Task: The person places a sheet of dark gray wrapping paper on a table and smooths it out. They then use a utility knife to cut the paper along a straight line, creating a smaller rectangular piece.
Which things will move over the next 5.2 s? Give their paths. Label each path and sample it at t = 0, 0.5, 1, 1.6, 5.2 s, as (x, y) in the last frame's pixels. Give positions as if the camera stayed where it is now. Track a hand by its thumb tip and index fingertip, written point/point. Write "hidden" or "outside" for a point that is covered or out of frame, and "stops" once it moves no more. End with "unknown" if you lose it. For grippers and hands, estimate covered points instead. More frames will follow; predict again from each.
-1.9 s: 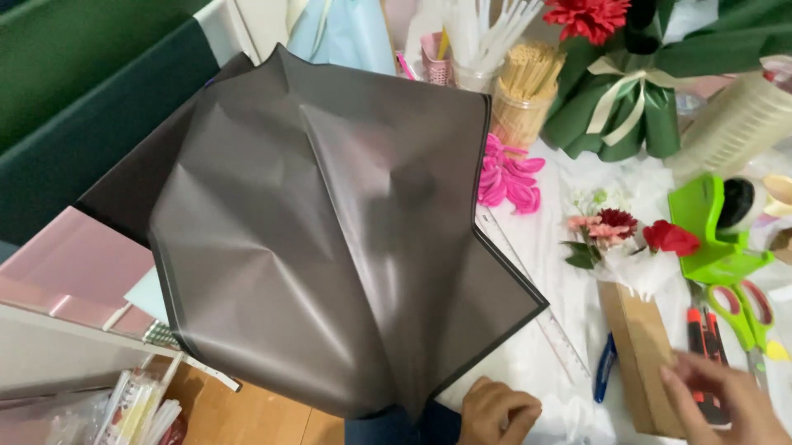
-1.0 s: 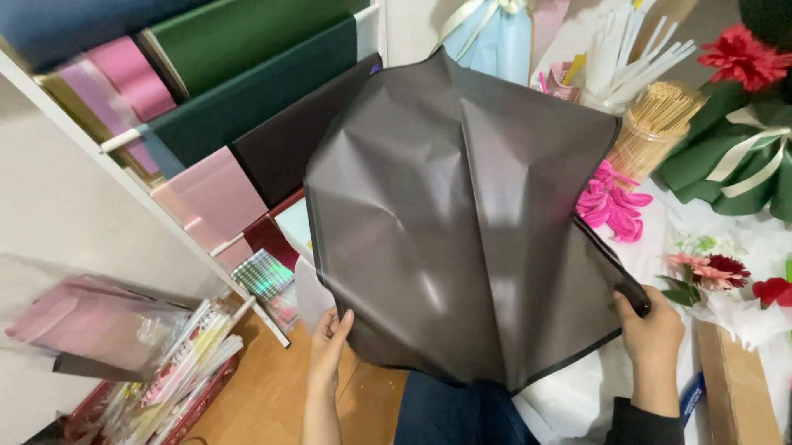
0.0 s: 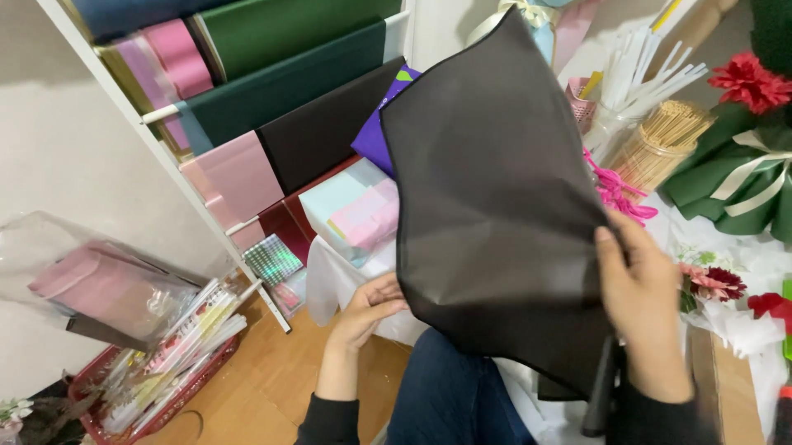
dark gray wrapping paper sheet: (501, 216) (722, 308) (667, 400) (704, 438) (666, 395)
left hand: (404, 300)/(410, 273) (553, 311)/(561, 288) (566, 377)/(544, 352) (546, 370)/(533, 358) (508, 143)/(493, 140)
right hand: (604, 233)/(602, 207) outside outside outside outside

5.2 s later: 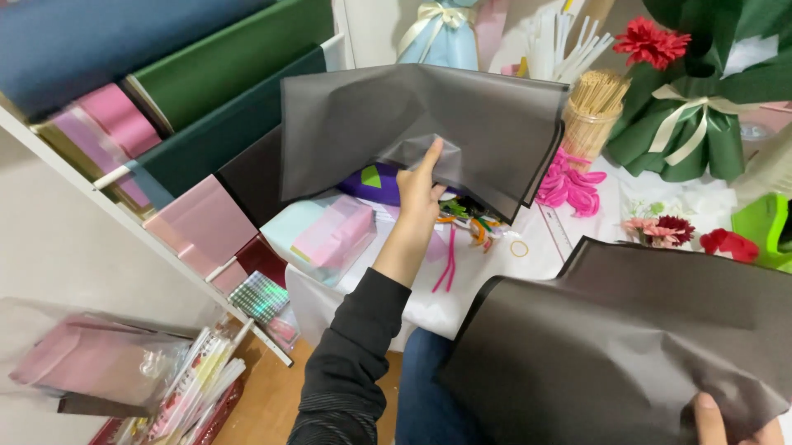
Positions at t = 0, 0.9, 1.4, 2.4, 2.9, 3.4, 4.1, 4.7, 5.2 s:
flower bouquet with cardboard base: (678, 230) (678, 230) (678, 230) hidden hidden outside (679, 369) (674, 431) outside
dark gray wrapping paper sheet: (625, 352) (696, 396) (651, 390) hidden outside (660, 332) (606, 356) (608, 353) (582, 335)
dark gray wrapping paper sheet: (415, 130) (411, 145) stops
left hand: (439, 142)/(427, 142) (533, 406)/(542, 397) (511, 405)/(509, 325) unknown
right hand: (705, 401)/(734, 385) outside/(772, 428) outside unknown

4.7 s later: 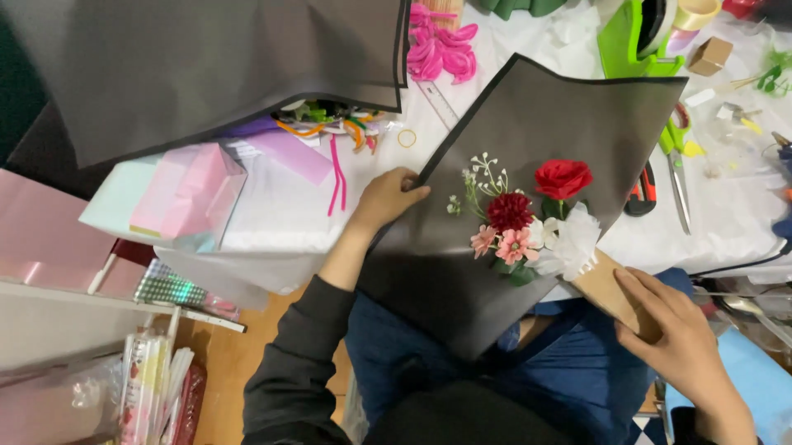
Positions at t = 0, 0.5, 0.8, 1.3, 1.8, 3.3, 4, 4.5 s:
flower bouquet with cardboard base: (572, 250) (754, 156) (723, 133) (710, 122) stops
dark gray wrapping paper sheet: (507, 204) (478, 195) (478, 207) (491, 195) (502, 199) (473, 178) (495, 179) (494, 181)
blue-handled pliers: (600, 193) (600, 193) (600, 193) (600, 193) hidden (582, 56) (595, 83) (595, 83)
left hand: (430, 189)/(417, 177) (397, 201)/(400, 183) (400, 214)/(398, 197) (416, 196)/(420, 180) (426, 179)/(432, 167) (398, 163)/(391, 162) (433, 160)/(400, 151) (428, 150)/(400, 142)
right hand: (621, 327)/(618, 273) (721, 226)/(775, 204) (677, 202)/(731, 183) (653, 247)/(655, 247) (567, 249)/(569, 242) (583, 71)/(604, 71) (553, 164)/(588, 127) (522, 214)/(551, 168)

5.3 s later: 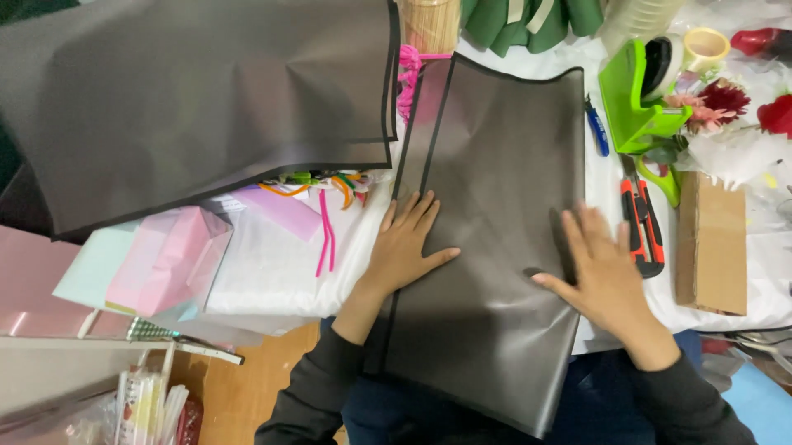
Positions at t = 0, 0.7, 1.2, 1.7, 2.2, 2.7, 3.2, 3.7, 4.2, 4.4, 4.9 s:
flower bouquet with cardboard base: (720, 179) (639, 235) (584, 273) (552, 273) (557, 265) (564, 265) (572, 269) (580, 277) (567, 266) stops
dark gray wrapping paper sheet: (489, 241) (484, 234) (487, 233) (476, 227) (478, 219) (477, 206) (477, 197) (477, 200) (474, 206) stops
left hand: (457, 253)/(436, 202) (457, 255)/(434, 206) (432, 231)/(434, 204) (424, 244)/(412, 200) (414, 238)/(419, 208) (404, 226)/(406, 198) (388, 226)/(406, 199) (392, 229)/(406, 201) (402, 227)/(408, 201) stops

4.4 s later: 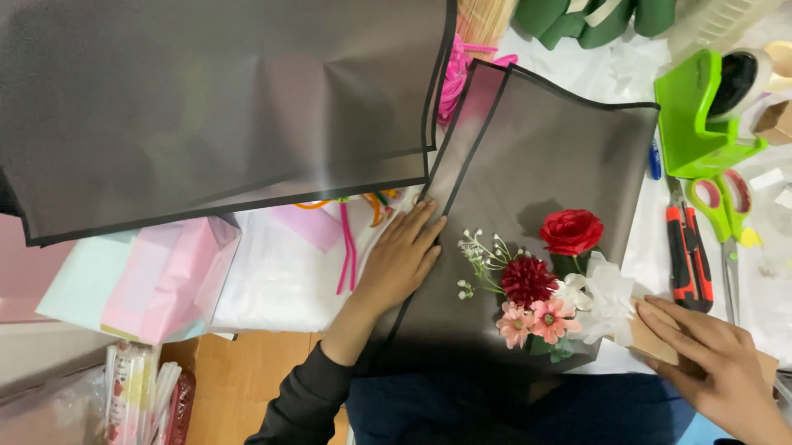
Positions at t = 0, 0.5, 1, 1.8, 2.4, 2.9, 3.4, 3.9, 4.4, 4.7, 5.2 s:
flower bouquet with cardboard base: (606, 303) (609, 306) (603, 308) (603, 308) (603, 305) (611, 305) outside outside stops
dark gray wrapping paper sheet: (520, 235) (522, 235) (522, 237) (519, 242) (518, 248) (512, 259) (518, 259) (515, 257) (517, 260) (527, 265) (527, 255)
right hand: (651, 364)/(640, 308) (650, 363)/(640, 308) (648, 369)/(638, 313) (650, 367)/(638, 314) (650, 366)/(639, 309) (653, 365)/(648, 310) outside (710, 251)/(756, 230) (570, 283)/(591, 243) (577, 267)/(594, 223) (581, 267)/(595, 221)

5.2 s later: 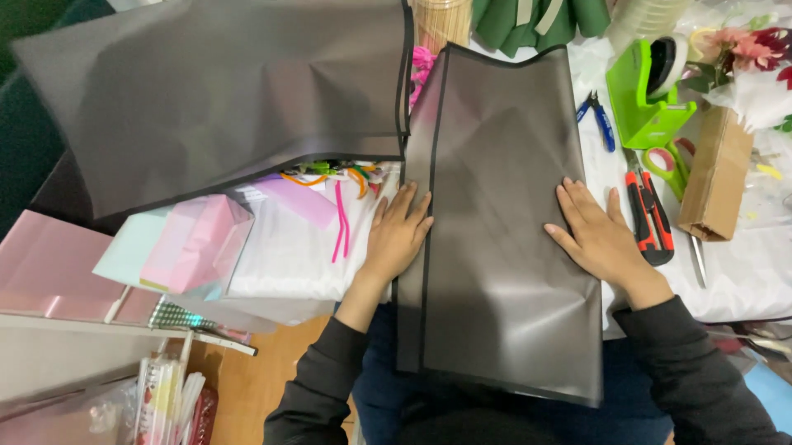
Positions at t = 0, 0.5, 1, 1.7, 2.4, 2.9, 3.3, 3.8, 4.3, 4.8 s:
dark gray wrapping paper sheet: (499, 222) (499, 225) (500, 228) (495, 214) (498, 225) (498, 226) (502, 226) (502, 250) (496, 246) (495, 248)
left hand: (432, 218)/(428, 194) (447, 223)/(430, 198) (581, 202)/(580, 173) (590, 228)/(577, 177) (590, 230)/(578, 179) (589, 231)/(577, 179) (591, 230)/(578, 176) (599, 257)/(582, 199) (589, 262)/(581, 204) (597, 258)/(581, 203)
right hand: (548, 230)/(558, 190) (545, 229)/(557, 191) (543, 231)/(558, 194) (572, 365)/(589, 328) (597, 285)/(582, 301) (604, 344)/(599, 369) (612, 385)/(608, 426) (624, 424)/(627, 431) (595, 241)/(596, 225) (575, 172)/(577, 155)

